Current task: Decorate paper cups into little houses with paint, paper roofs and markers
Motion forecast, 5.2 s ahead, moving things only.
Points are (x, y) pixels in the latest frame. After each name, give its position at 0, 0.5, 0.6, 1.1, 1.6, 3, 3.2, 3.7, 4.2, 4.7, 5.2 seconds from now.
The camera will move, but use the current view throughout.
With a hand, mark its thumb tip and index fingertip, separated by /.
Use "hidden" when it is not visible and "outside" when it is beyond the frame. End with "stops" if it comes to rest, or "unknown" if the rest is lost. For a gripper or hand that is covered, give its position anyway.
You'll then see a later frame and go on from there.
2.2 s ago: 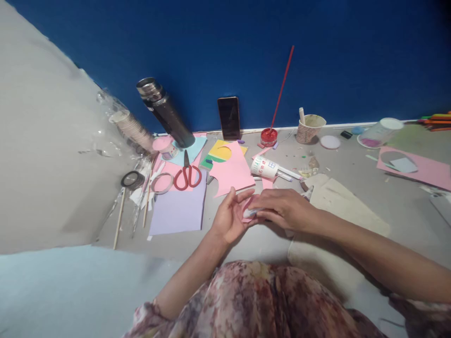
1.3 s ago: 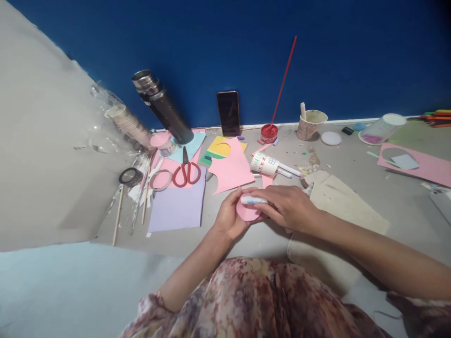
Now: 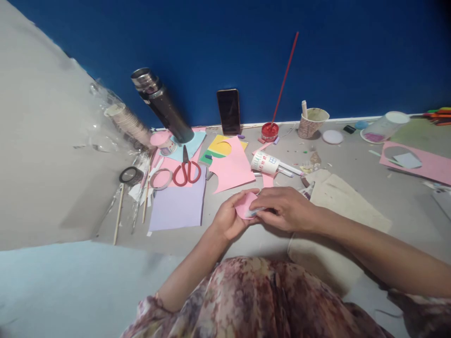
pink paper cone roof: (245, 206) (249, 206) (248, 205) (248, 201) (232, 196) (221, 174) (222, 175) (231, 178) (207, 173) (208, 171) (232, 174)
paper cup with drawn door and windows: (266, 163) (266, 163) (266, 163) (266, 163) (266, 163) (264, 163) (265, 160) (252, 176) (265, 164) (291, 145) (272, 133)
white and blue glue tube: (254, 212) (253, 202) (254, 205) (256, 198) (266, 176) (251, 203) stops
left hand: (246, 192)/(257, 191) (236, 183)/(261, 188) (234, 182)/(258, 189) (236, 184)/(255, 185) (228, 181)/(242, 181) (210, 160)/(226, 160) (211, 160)/(228, 161) (216, 159)/(236, 160) (188, 160)/(211, 159) (191, 157)/(212, 156) (228, 159)/(242, 161)
right hand: (258, 210)/(251, 212) (252, 204)/(246, 200) (252, 207)/(248, 205) (255, 198)/(250, 198) (266, 177)/(258, 173) (269, 175)/(275, 163) (271, 171)/(275, 159) (265, 188)/(263, 171) (277, 168)/(272, 153) (300, 144)/(297, 133) (290, 135)/(272, 133)

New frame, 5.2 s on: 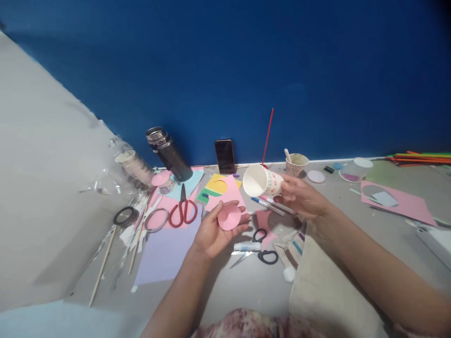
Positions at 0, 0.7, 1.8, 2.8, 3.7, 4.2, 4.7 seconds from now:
pink paper cone roof: (229, 217) (227, 224) (227, 222) (233, 224) (230, 219) (227, 219) (221, 212)
paper cup with drawn door and windows: (262, 181) (250, 208) (240, 213) (242, 212) (242, 212) (238, 218) (231, 226)
left hand: (225, 202)/(238, 204) (238, 214)/(235, 219) (231, 216)/(230, 217) (222, 202)/(246, 201) (220, 202)/(243, 201) (214, 202)/(234, 200) (204, 201)/(227, 200)
right hand: (277, 184)/(263, 179) (262, 210)/(256, 196) (254, 224)/(252, 228) (252, 219)/(249, 222) (248, 224)/(246, 228) (251, 230)/(244, 234) (249, 234)/(241, 238)

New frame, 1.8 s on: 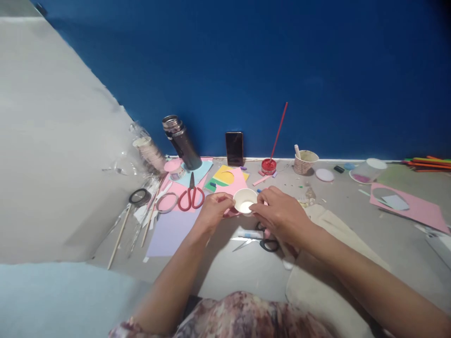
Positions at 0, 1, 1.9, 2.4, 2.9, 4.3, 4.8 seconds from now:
pink paper cone roof: (233, 207) (238, 211) (236, 207) (232, 206) (228, 199) (243, 195) (248, 203)
paper cup with drawn door and windows: (245, 201) (247, 200) (247, 200) (243, 205) (237, 212) (256, 201) (260, 209)
left hand: (237, 203)/(236, 204) (228, 190)/(252, 192) (227, 190)/(249, 191) (221, 189)/(240, 189) (212, 187)/(234, 188) (229, 198)/(229, 187) (237, 207)/(239, 191)
right hand: (258, 212)/(256, 216) (257, 206)/(255, 209) (253, 210)/(251, 214) (255, 217)/(249, 219) (254, 219)/(245, 223) (259, 194)/(262, 200) (257, 197)/(261, 202)

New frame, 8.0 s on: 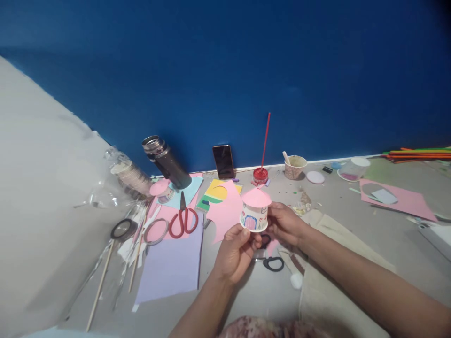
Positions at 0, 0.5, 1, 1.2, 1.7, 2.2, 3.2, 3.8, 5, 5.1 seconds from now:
pink paper cone roof: (256, 197) (267, 207) (270, 214) (273, 214) (264, 206) (237, 192) (275, 168) (286, 169) (287, 183) (286, 183)
paper cup with drawn door and windows: (254, 217) (253, 221) (255, 226) (257, 227) (254, 221) (237, 208) (273, 182) (283, 182) (289, 193) (289, 194)
left hand: (251, 229)/(252, 231) (261, 234)/(260, 235) (262, 239)/(263, 238) (265, 239)/(264, 239) (259, 235)/(257, 237) (239, 219)/(236, 223) (275, 189)/(271, 192) (283, 184)/(283, 187) (284, 195)/(297, 177) (283, 200)/(303, 174)
right hand: (257, 208)/(263, 211) (271, 201)/(263, 192) (275, 228)/(263, 194) (266, 223)/(260, 202) (263, 227)/(272, 210) (273, 202)/(270, 205) (291, 182)/(291, 182) (295, 183)/(290, 180) (294, 191)/(298, 195) (296, 190)/(298, 195)

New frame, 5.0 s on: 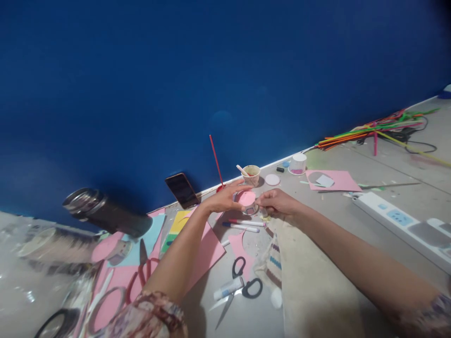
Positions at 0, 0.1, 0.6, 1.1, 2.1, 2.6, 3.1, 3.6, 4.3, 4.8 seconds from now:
left hand: (246, 212)/(254, 189) (246, 217)/(258, 185) (248, 215)/(254, 183) (251, 208)/(240, 183) (241, 205)/(244, 194) (240, 206)/(243, 193) (235, 205)/(233, 186) (234, 205)/(236, 191) (234, 215)/(232, 194) (243, 227)/(235, 203)
right hand: (254, 205)/(260, 207) (255, 203)/(260, 206) (258, 203)/(261, 205) (253, 205)/(256, 207) (244, 200)/(254, 206) (244, 206)/(253, 210) (250, 203)/(253, 207) (244, 204)/(241, 193) (251, 201)/(245, 192) (249, 208)/(245, 199)

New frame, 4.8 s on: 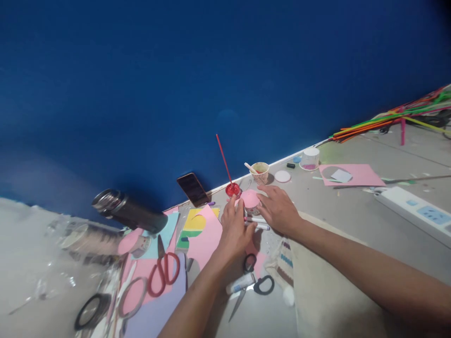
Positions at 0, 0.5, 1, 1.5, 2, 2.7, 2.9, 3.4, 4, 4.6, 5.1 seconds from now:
left hand: (253, 224)/(244, 200) (249, 216)/(243, 193) (254, 223)/(241, 199) (251, 218)/(242, 194) (251, 218)/(237, 196) (246, 214)/(240, 192) (244, 213)/(238, 190) (240, 215)/(243, 192) (245, 218)/(239, 197) (242, 220)/(238, 197) (249, 228)/(240, 201)
right hand: (258, 205)/(254, 196) (265, 207)/(255, 197) (264, 207)/(254, 197) (264, 206)/(255, 197) (265, 207)/(255, 198) (264, 208)/(252, 199) (265, 205)/(255, 197) (263, 210)/(252, 205) (264, 209)/(252, 200) (263, 209)/(253, 202) (262, 209)/(253, 204)

